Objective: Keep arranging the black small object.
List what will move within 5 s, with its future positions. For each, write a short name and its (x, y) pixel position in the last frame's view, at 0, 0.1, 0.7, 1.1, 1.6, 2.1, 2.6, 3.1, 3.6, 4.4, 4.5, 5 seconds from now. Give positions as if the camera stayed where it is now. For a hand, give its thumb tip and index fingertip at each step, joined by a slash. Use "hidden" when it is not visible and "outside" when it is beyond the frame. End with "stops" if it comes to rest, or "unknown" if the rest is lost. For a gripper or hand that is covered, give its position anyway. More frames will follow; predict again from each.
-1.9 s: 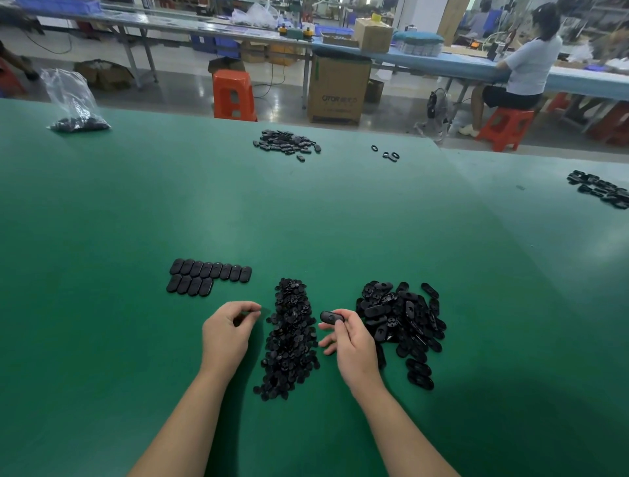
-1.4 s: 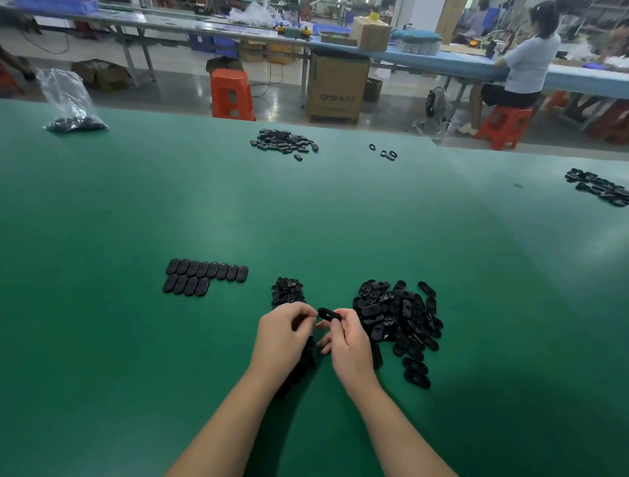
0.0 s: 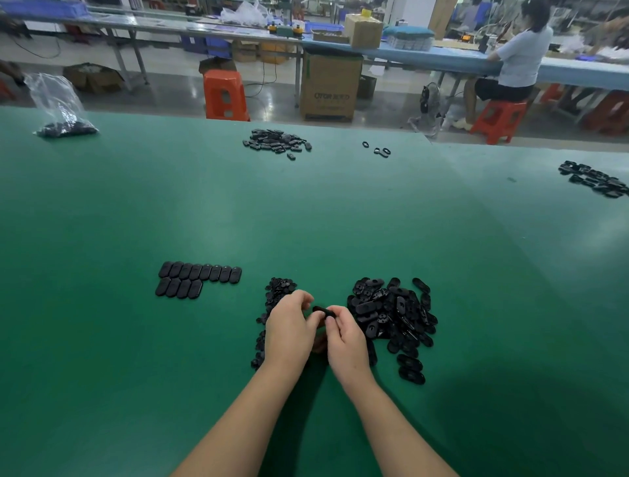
black oval plastic shell: (323, 312) (323, 312) (326, 314) (327, 314) (329, 314) (298, 299) (215, 306) (208, 292) stops
black oval plastic shell: hidden hidden hidden hidden hidden hidden hidden hidden hidden (370, 355) (370, 355) (353, 347)
left hand: (318, 310)/(313, 301) (319, 313)/(316, 300) (316, 315)/(321, 312) (320, 315)/(319, 316) (320, 312)/(323, 310) (292, 306)/(295, 292) (216, 313)/(208, 305) (217, 303)/(204, 287) (215, 299)/(202, 283) (256, 310)/(256, 309) (254, 310)/(256, 309) (248, 310)/(252, 311)
right hand: (329, 318)/(321, 316) (330, 319)/(322, 317) (328, 317)/(322, 321) (329, 318)/(323, 321) (330, 317)/(326, 321) (330, 314)/(324, 307) (324, 316)/(323, 308) (322, 318)/(322, 309) (321, 318)/(320, 309) (318, 323)/(313, 318) (318, 324)/(313, 320) (361, 335)/(362, 337)

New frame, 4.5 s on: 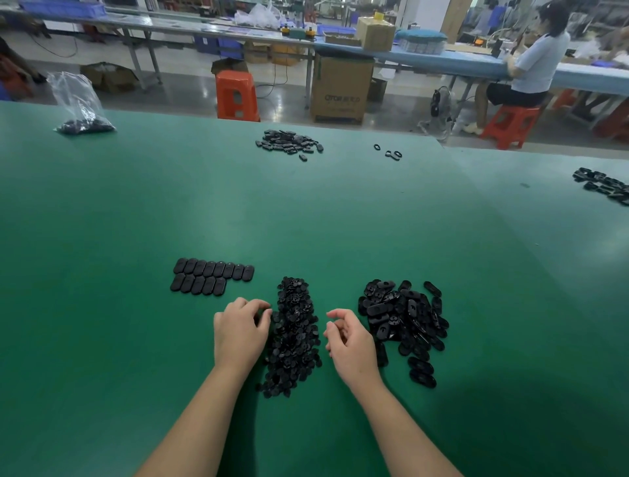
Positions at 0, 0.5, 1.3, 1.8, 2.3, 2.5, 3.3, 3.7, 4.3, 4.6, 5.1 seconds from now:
black oval plastic shell: (381, 356) (365, 347) (339, 334) (334, 321) (336, 320) (336, 320) (333, 321) (335, 317) stops
tiny black plastic button: hidden hidden hidden hidden (263, 314) (264, 316) (280, 310) (324, 314) hidden hidden hidden
left hand: (267, 308)/(268, 307) (260, 307)/(264, 309) (260, 308)/(264, 310) (260, 307)/(264, 310) (258, 310)/(263, 310) (256, 317)/(265, 309) (278, 311)/(282, 310) (321, 317)/(326, 317) (331, 318)/(337, 319) (329, 316)/(335, 317) (332, 315)/(332, 310)
right hand: (329, 324)/(325, 320) (372, 336)/(373, 338) (338, 330)/(337, 328) (338, 320)/(332, 312) (342, 322)/(341, 306) (343, 322)/(339, 307) (338, 320)/(338, 318) (344, 318)/(336, 315) stops

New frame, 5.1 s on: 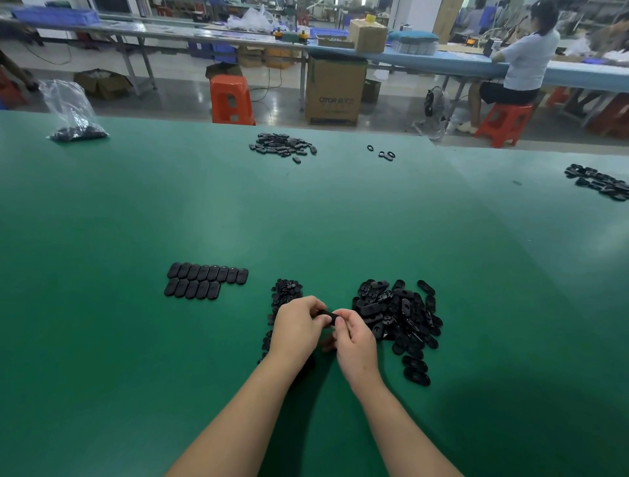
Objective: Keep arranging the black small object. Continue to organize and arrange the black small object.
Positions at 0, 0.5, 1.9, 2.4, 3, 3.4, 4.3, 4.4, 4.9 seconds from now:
black oval plastic shell: (328, 316) (328, 316) (333, 317) (242, 300) (229, 299) (224, 290) stops
left hand: (326, 316)/(325, 311) (325, 320)/(324, 319) (324, 319)/(331, 311) (242, 304)/(237, 299) (231, 313)/(222, 297) (230, 304)/(216, 287) (269, 308)/(271, 308) (268, 310)/(270, 309) (263, 312)/(266, 313)
right hand: (338, 320)/(330, 319) (331, 321)/(325, 322) (334, 319)/(331, 322) (334, 319)/(327, 317) (330, 321)/(324, 321) (330, 320)/(323, 323) (325, 322)/(320, 324) (324, 324)/(319, 324) (317, 335)/(312, 331)

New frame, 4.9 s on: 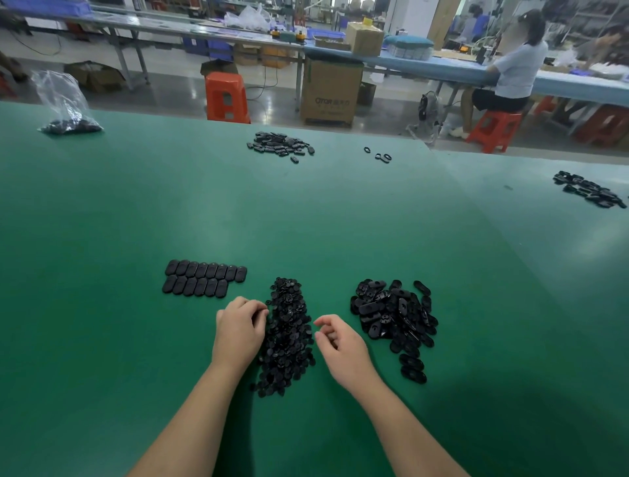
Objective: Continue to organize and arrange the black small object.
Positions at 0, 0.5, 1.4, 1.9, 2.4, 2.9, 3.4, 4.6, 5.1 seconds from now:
black oval plastic shell: (412, 362) (411, 363) (329, 319) (330, 315) (332, 316) (328, 325) (320, 318) (332, 316) (333, 315)
left hand: (262, 310)/(265, 311) (264, 309)/(265, 312) (254, 302)/(258, 309) (253, 307)/(255, 294) (261, 303)/(261, 299) (260, 303)/(262, 301) (261, 301)/(265, 299) (321, 318)/(327, 316) (325, 315)/(326, 313)
right hand: (317, 333)/(311, 329) (405, 367)/(404, 358) (323, 318)/(326, 320) (329, 319)/(332, 303) (337, 322)/(337, 300) (321, 324)/(319, 308) (325, 325)/(320, 313) (333, 321)/(318, 311) (334, 321)/(322, 312)

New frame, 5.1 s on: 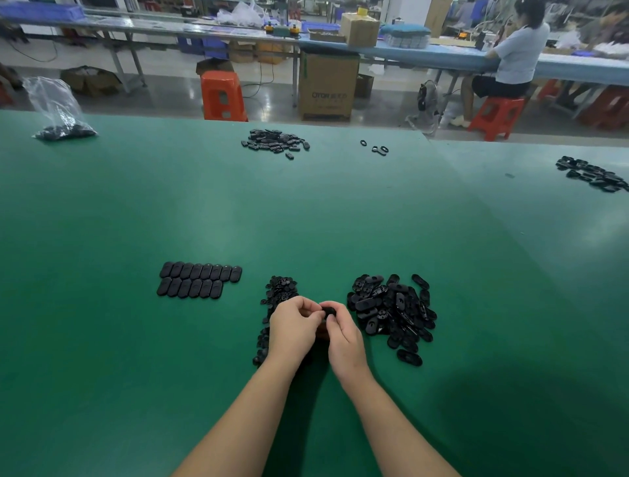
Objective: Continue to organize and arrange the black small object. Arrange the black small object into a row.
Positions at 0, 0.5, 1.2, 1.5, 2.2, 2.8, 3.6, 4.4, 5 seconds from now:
black oval plastic shell: (327, 313) (320, 312) (320, 314) (322, 314) (317, 311) (232, 308) (227, 289) stops
left hand: (320, 313)/(321, 311) (319, 314)/(316, 314) (312, 318)/(313, 318) (314, 318)/(313, 317) (310, 314)/(313, 306) (235, 315)/(229, 311) (230, 301)/(224, 289) (257, 313)/(257, 311) (253, 311)/(253, 317)
right hand: (330, 318)/(318, 310) (328, 315)/(314, 309) (323, 318)/(316, 317) (322, 319)/(317, 316) (325, 313)/(319, 307) (320, 317)/(313, 315) (319, 319)/(311, 317) (317, 320)/(310, 318) (331, 310)/(327, 304)

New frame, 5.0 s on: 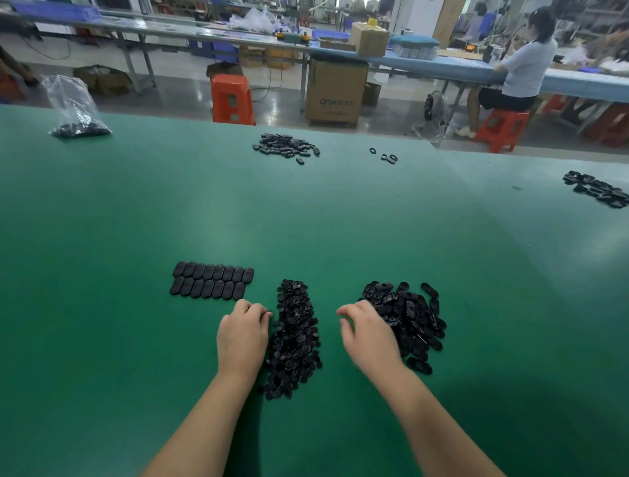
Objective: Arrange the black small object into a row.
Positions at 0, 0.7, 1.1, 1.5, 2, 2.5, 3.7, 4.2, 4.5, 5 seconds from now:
black oval plastic shell: hidden (371, 313) (349, 307) (342, 317) (341, 319) (339, 320) (336, 315) (336, 315) stops
tiny black plastic button: hidden hidden hidden hidden hidden hidden (284, 296) (292, 299) (321, 308) (330, 309)
left hand: (265, 313)/(264, 319) (267, 313)/(265, 317) (269, 312)/(267, 317) (262, 318)/(268, 308) (263, 316)/(267, 313) (264, 316)/(268, 312) (279, 301)/(284, 293) (286, 301)/(289, 300) (317, 310)/(321, 310) (327, 315)/(328, 313)
right hand: (343, 316)/(338, 310) (372, 313)/(375, 305) (347, 308)/(343, 306) (343, 319)/(339, 316) (341, 322)/(335, 318) (337, 323)/(332, 321) (339, 320)/(334, 313) (342, 319)/(334, 310) (341, 320)/(334, 316) (341, 319)/(340, 319)

